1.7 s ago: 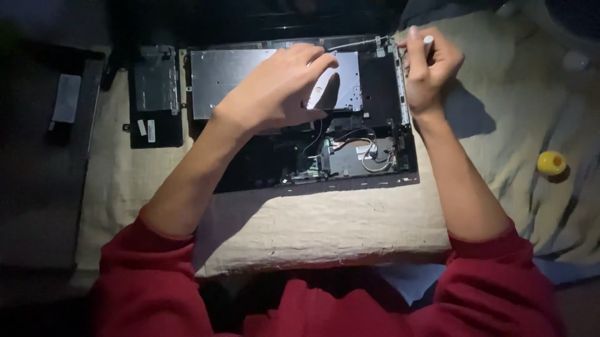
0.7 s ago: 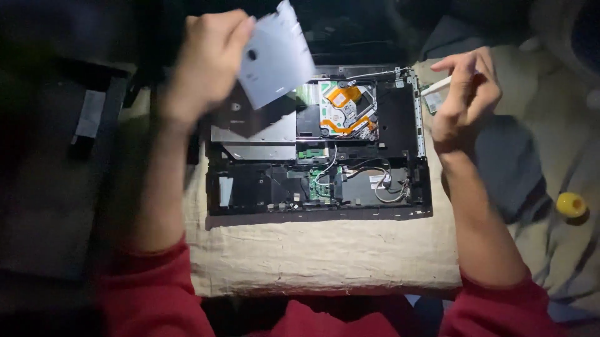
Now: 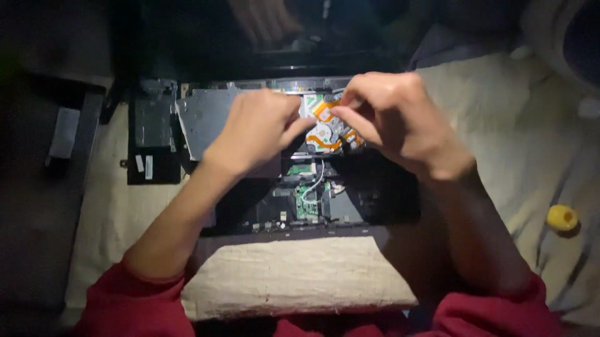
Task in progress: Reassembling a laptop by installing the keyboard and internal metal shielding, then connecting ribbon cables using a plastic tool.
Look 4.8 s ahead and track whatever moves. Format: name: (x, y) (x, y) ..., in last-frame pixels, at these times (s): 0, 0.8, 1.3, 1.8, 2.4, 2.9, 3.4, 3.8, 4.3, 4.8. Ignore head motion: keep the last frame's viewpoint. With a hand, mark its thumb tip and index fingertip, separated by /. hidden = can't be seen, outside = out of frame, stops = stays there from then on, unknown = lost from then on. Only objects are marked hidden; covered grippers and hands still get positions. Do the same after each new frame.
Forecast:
left hand: (314, 119)/(287, 123) (319, 126)/(282, 126) (317, 128)/(283, 128) (321, 128)/(285, 125) (321, 128)/(287, 124) (324, 127)/(287, 123) (322, 128)/(288, 123) (319, 122)/(290, 125) (328, 117)/(288, 120) (315, 120)/(288, 118)
right hand: (334, 113)/(349, 115) (331, 117)/(352, 122) (322, 124)/(332, 117) (329, 125)/(333, 113) (324, 124)/(330, 111) (325, 121)/(336, 115) (327, 123)/(329, 108) (329, 120)/(340, 114) (322, 123)/(338, 111) (319, 118)/(323, 116)

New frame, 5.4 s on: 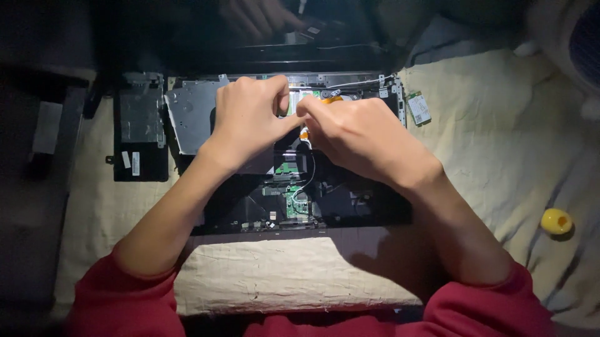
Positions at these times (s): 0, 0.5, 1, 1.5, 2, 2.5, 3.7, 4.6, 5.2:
right hand: (309, 124)/(314, 118) (305, 118)/(309, 114) (314, 124)/(306, 112) (310, 123)/(316, 117) (318, 122)/(317, 113) (317, 121)/(312, 112) (316, 118)/(307, 101) (314, 126)/(313, 115) (316, 131)/(299, 117)

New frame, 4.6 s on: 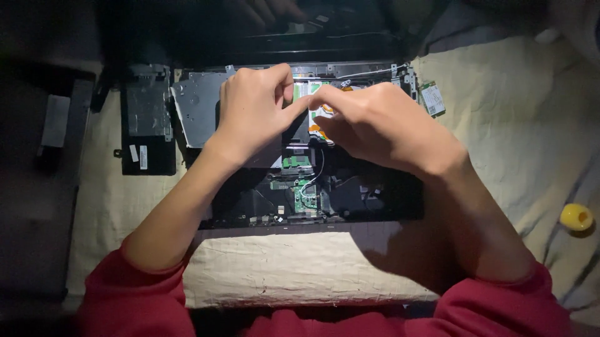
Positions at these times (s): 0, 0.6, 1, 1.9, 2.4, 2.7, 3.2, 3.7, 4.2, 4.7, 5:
left hand: (313, 96)/(282, 102) (315, 110)/(288, 105) (317, 109)/(287, 107) (321, 107)/(285, 107) (322, 105)/(285, 108) (324, 107)/(286, 106) (323, 107)/(284, 108) (323, 110)/(285, 108) (323, 107)/(285, 108) (326, 106)/(285, 108) (320, 105)/(285, 107)
right hand: (322, 118)/(321, 107) (324, 124)/(306, 109) (328, 129)/(312, 115) (326, 117)/(331, 108) (323, 124)/(329, 114) (335, 129)/(324, 115) (326, 128)/(326, 111) (331, 128)/(320, 112) (328, 135)/(323, 117) (340, 136)/(321, 113) (339, 133)/(323, 113)

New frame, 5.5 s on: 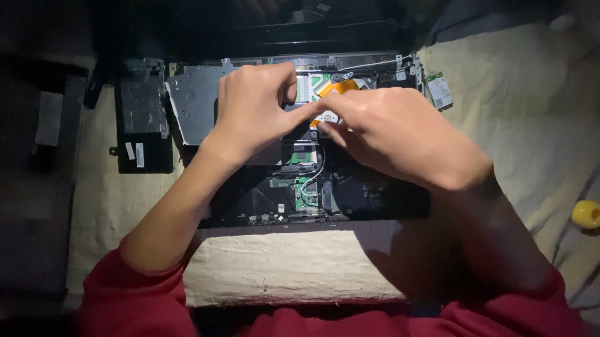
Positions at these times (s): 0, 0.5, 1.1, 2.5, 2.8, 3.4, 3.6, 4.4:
white-handled small screwdriver: hidden (364, 65) (338, 68) (332, 68) (330, 65) (330, 64) (330, 64) (335, 66)
right hand: (331, 129)/(326, 112) (340, 71)/(345, 66) (328, 68)/(337, 67) (330, 69)/(325, 57) (320, 68)/(325, 65) (323, 67)/(325, 63) (321, 69)/(324, 65) (325, 68)/(326, 58)

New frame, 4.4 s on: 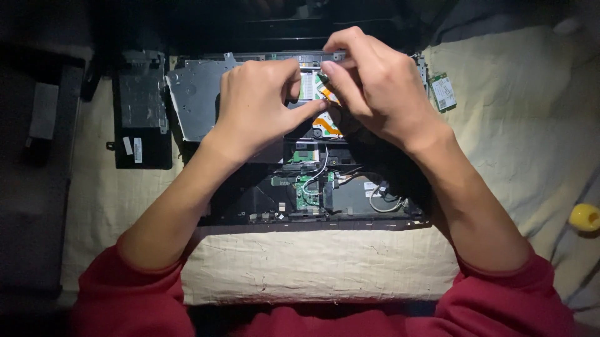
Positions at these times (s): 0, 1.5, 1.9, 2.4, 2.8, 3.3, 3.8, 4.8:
white-handled small screwdriver: (341, 64) (353, 65) (352, 58) (353, 65) (358, 63) (353, 64) (353, 64) (363, 63)
right hand: (331, 65)/(333, 55) (353, 60)/(349, 52) (344, 54)/(346, 56) (347, 61)/(341, 30) (344, 60)/(345, 47) (345, 63)/(341, 49) (352, 63)/(343, 39) (361, 59)/(353, 41)

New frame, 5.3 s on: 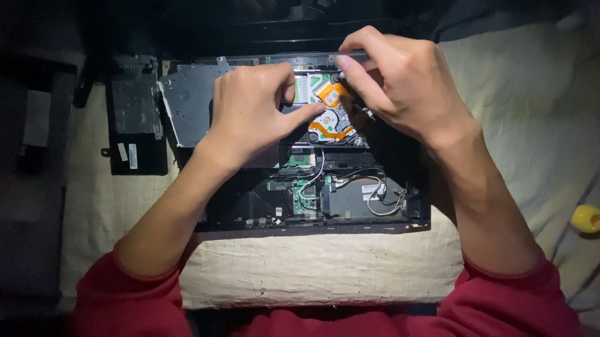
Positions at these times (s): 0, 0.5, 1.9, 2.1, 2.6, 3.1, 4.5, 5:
left hand: (322, 104)/(282, 103) (323, 104)/(283, 103) (323, 105)/(283, 102) (323, 104)/(283, 103) (313, 105)/(284, 102) (307, 107)/(284, 103) (307, 107)/(284, 102) (323, 104)/(283, 103)
right hand: (346, 62)/(348, 52) (348, 66)/(342, 42) (344, 66)/(341, 47) (344, 79)/(340, 62) (318, 124)/(311, 113) (316, 127)/(319, 121) (323, 131)/(311, 122) (349, 138)/(365, 134)

